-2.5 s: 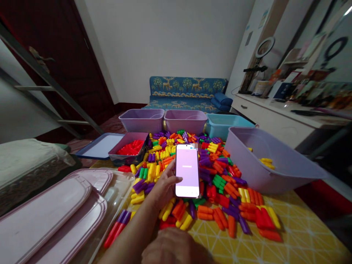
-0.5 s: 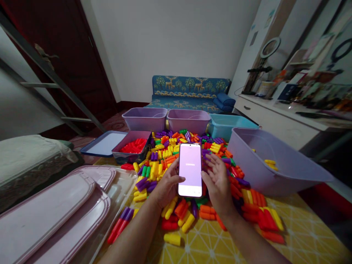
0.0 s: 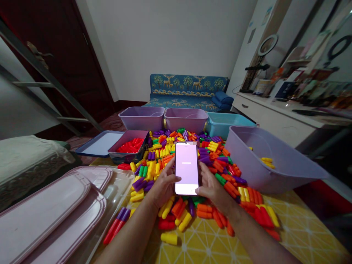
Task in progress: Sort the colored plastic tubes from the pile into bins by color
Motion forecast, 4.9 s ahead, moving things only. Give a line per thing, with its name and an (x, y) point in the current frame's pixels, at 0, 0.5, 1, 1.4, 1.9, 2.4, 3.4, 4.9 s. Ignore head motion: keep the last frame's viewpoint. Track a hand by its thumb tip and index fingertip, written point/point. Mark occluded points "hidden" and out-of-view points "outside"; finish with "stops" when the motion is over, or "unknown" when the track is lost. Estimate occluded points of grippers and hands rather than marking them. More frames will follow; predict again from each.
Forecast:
right hand: (195, 191)/(193, 160) (192, 196)/(191, 159) (190, 195)/(192, 158) stops

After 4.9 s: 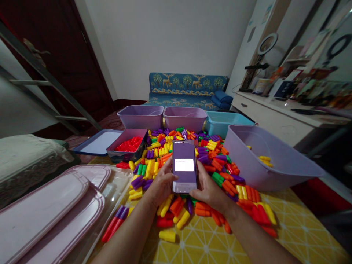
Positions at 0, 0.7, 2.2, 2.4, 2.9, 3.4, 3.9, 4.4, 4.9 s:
right hand: (187, 192)/(188, 159) (191, 169)/(190, 161) (187, 170)/(189, 161) (187, 170)/(189, 161) stops

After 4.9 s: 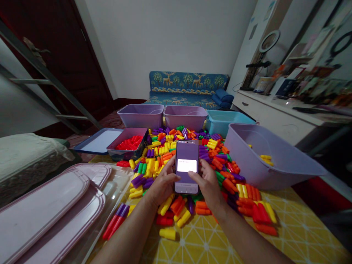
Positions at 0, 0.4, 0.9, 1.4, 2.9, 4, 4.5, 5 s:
right hand: (188, 171)/(190, 160) (189, 171)/(190, 160) (189, 171)/(190, 160) (189, 172)/(190, 160) (189, 171)/(190, 160) (190, 174)/(191, 162) (196, 166)/(194, 161) (199, 164)/(195, 160)

